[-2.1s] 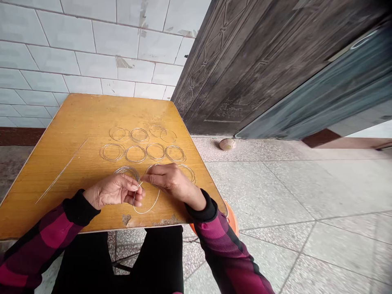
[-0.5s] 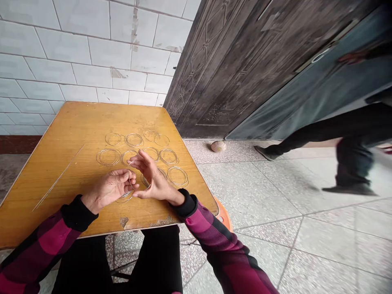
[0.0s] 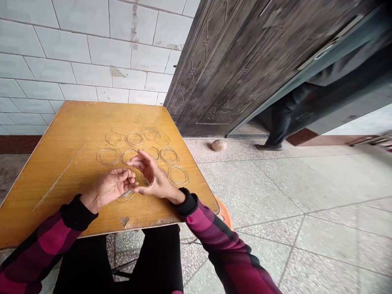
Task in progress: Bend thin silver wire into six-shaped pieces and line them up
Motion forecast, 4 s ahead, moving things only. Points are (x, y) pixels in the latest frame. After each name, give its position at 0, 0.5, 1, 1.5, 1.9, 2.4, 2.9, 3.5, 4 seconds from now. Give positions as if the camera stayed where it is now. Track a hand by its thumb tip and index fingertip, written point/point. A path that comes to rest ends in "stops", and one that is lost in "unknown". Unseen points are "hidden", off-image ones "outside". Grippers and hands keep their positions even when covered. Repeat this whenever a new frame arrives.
thin silver wire: (141, 176) (141, 176) (140, 176) (138, 177) (136, 183) (135, 186) (132, 183) (131, 183) (129, 184)
right hand: (134, 196)/(138, 150) (136, 203)/(142, 147) (137, 205)/(137, 147) (138, 199)/(137, 150) (137, 170)/(135, 172) (133, 177)/(128, 174) (134, 175)/(138, 179) (134, 173)/(134, 174) (134, 173)/(132, 175)

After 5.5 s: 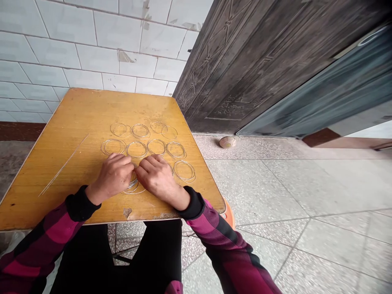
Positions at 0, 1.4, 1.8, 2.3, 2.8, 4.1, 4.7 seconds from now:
thin silver wire: (135, 180) (134, 171) (136, 169) (132, 168) (132, 165) hidden hidden
left hand: (130, 167)/(129, 176) (123, 148)/(146, 166) (132, 156)/(143, 162) (131, 159)/(128, 167) (129, 154)/(127, 161) (111, 157)/(97, 167) (56, 170)/(57, 172)
right hand: (137, 168)/(140, 174) (144, 161)/(147, 168) (146, 160)/(147, 165) (141, 164)/(141, 164) (143, 170)/(143, 169) (138, 167)/(139, 167) (145, 161)/(144, 164)

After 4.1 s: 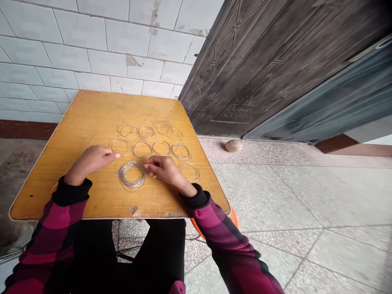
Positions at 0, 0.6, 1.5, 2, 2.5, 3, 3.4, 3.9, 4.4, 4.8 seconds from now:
thin silver wire: (75, 162) (75, 162) (75, 162) (79, 159) (107, 150) (138, 152) (141, 151) (143, 151) (141, 156) (140, 161)
left hand: (119, 156)/(106, 165) (67, 166)/(68, 168) (69, 159)/(70, 160) (85, 154)/(84, 154) (105, 133)/(102, 130) (130, 142)/(128, 144) (119, 137)/(122, 147) (119, 136)/(120, 151) (127, 146)/(126, 155) (133, 150)/(125, 164)
right hand: (145, 166)/(145, 167) (151, 161)/(151, 164) (152, 163)/(149, 165) (152, 163)/(149, 165) (153, 155)/(149, 151) (146, 178)/(137, 176) (175, 151)/(162, 158) (174, 131)/(166, 155) (164, 144)/(162, 159) (152, 151)/(157, 165)

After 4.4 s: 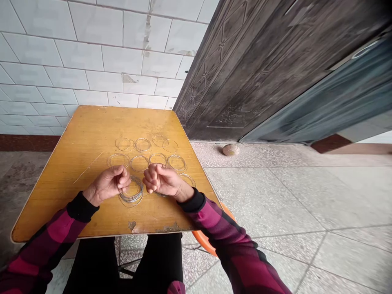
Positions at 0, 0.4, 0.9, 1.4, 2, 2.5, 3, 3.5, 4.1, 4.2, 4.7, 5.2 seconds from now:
thin silver wire: (136, 180) (135, 184) (138, 197) (139, 201) (142, 187) (139, 174) (141, 174) (141, 172) (140, 175) stops
left hand: (123, 169)/(123, 176) (129, 171)/(122, 185) (136, 186)/(134, 195) (138, 196)/(137, 202) (134, 181)/(133, 185) (130, 171)/(126, 170) (131, 172)/(128, 173) (129, 171)/(127, 172) (129, 172)/(130, 175) stops
right hand: (157, 167)/(156, 179) (146, 172)/(152, 184) (139, 193)/(149, 196) (140, 199)/(145, 200) (138, 175)/(139, 179) (134, 200)/(140, 150) (133, 193)/(141, 153) (137, 197)/(145, 148) (135, 194)/(141, 154) (135, 194)/(141, 155) (132, 190)/(139, 156) (131, 190)/(137, 159)

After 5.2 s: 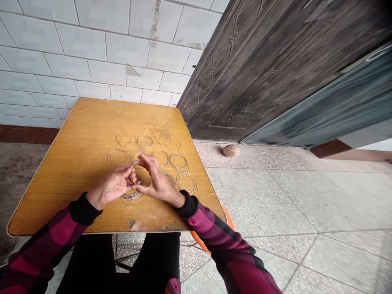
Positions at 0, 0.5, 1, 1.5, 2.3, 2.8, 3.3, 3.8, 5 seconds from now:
thin silver wire: (141, 173) (139, 178) (140, 177) (141, 183) (136, 180) stops
left hand: (132, 169)/(131, 172) (131, 173)/(131, 173) (133, 173)/(133, 170) (139, 178)/(140, 176) (134, 176)/(134, 181) (137, 171)/(143, 176) (128, 161)/(146, 183) (127, 159)/(146, 176) (130, 163)/(140, 169)
right hand: (132, 187)/(140, 155) (131, 191)/(137, 160) (139, 180)/(132, 166) (138, 179)/(137, 180) (140, 174)/(137, 175) (144, 172)/(141, 174) (143, 172)/(141, 175) (145, 171)/(142, 174) (141, 173)/(137, 170)

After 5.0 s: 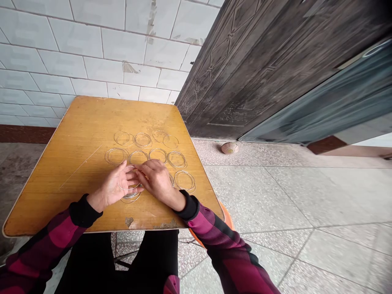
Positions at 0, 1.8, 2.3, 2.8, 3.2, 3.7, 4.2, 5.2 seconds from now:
thin silver wire: (82, 164) (82, 164) (82, 164) (75, 159) (104, 167) (132, 165) (133, 166) (144, 181)
left hand: (127, 161)/(137, 167) (114, 164)/(115, 166) (78, 166)/(77, 168) (79, 161)/(76, 163) (103, 150)/(102, 147) (129, 156)/(127, 153) (116, 147)/(117, 151) (132, 168)/(131, 177)
right hand: (138, 171)/(135, 169) (140, 168)/(136, 168) (147, 161)/(143, 160) (150, 159)/(146, 158) (145, 169)/(138, 161) (144, 178)/(131, 175) (159, 183)/(145, 180) (157, 170)/(149, 177)

